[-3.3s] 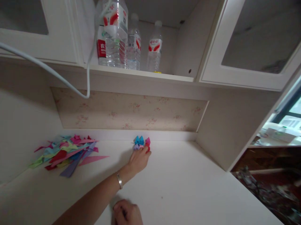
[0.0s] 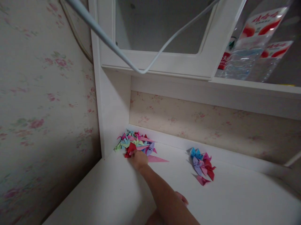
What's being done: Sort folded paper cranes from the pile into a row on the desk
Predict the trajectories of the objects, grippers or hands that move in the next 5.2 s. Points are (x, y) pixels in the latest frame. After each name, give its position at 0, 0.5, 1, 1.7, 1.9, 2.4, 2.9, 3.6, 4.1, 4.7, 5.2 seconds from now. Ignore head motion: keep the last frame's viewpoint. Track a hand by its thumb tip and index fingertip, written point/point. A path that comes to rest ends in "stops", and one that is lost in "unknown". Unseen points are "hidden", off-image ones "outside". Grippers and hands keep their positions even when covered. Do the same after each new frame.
yellow paper crane: hidden (151, 165) (205, 192) (206, 190) stops
red paper crane: (127, 156) (127, 156) (127, 156) (127, 156) (127, 156) (127, 156) (127, 156) (131, 162) (178, 179) (169, 177) (172, 179)
right hand: (131, 154)/(132, 155) (160, 169)/(155, 167) (218, 196)/(213, 196) (224, 201)/(217, 192) (230, 221)/(222, 213) outside/(215, 224) outside/(215, 224) outside/(215, 224) stops

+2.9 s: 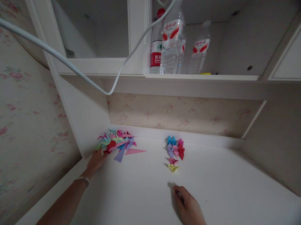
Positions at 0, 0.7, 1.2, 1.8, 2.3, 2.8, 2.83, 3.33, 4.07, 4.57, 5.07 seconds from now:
red paper crane: (106, 152) (106, 157) (145, 163) (138, 162) (139, 164) (140, 165) (140, 165) (141, 165) (143, 168) (173, 176) (175, 178)
right hand: (176, 196)/(172, 192) (175, 193)/(172, 191) (176, 193)/(172, 191) (176, 193)/(173, 192) (176, 193)/(173, 192) (176, 193)/(174, 192) (176, 193)/(174, 192) (177, 193)/(174, 192) (177, 193)/(174, 191) (188, 186)/(186, 185) (187, 184)/(185, 185)

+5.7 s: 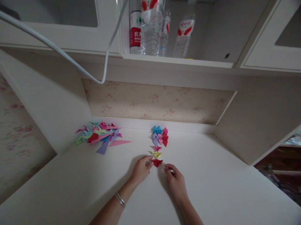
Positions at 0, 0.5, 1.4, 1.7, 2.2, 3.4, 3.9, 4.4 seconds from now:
pink folded paper triangle: (119, 142) (119, 142) (119, 142) (115, 142) (119, 144) (157, 171) (156, 169) (157, 173)
left hand: (153, 163)/(154, 157) (133, 164)/(133, 166) (128, 168)/(127, 170) (126, 168)/(128, 169) (128, 170)/(129, 171) stops
right hand: (165, 167)/(164, 167) (164, 167)/(163, 168) (124, 152)/(123, 150) (119, 142)/(121, 139) (121, 146)/(123, 145) (161, 170)/(162, 171) (161, 166)/(162, 168) (161, 171)/(162, 171)

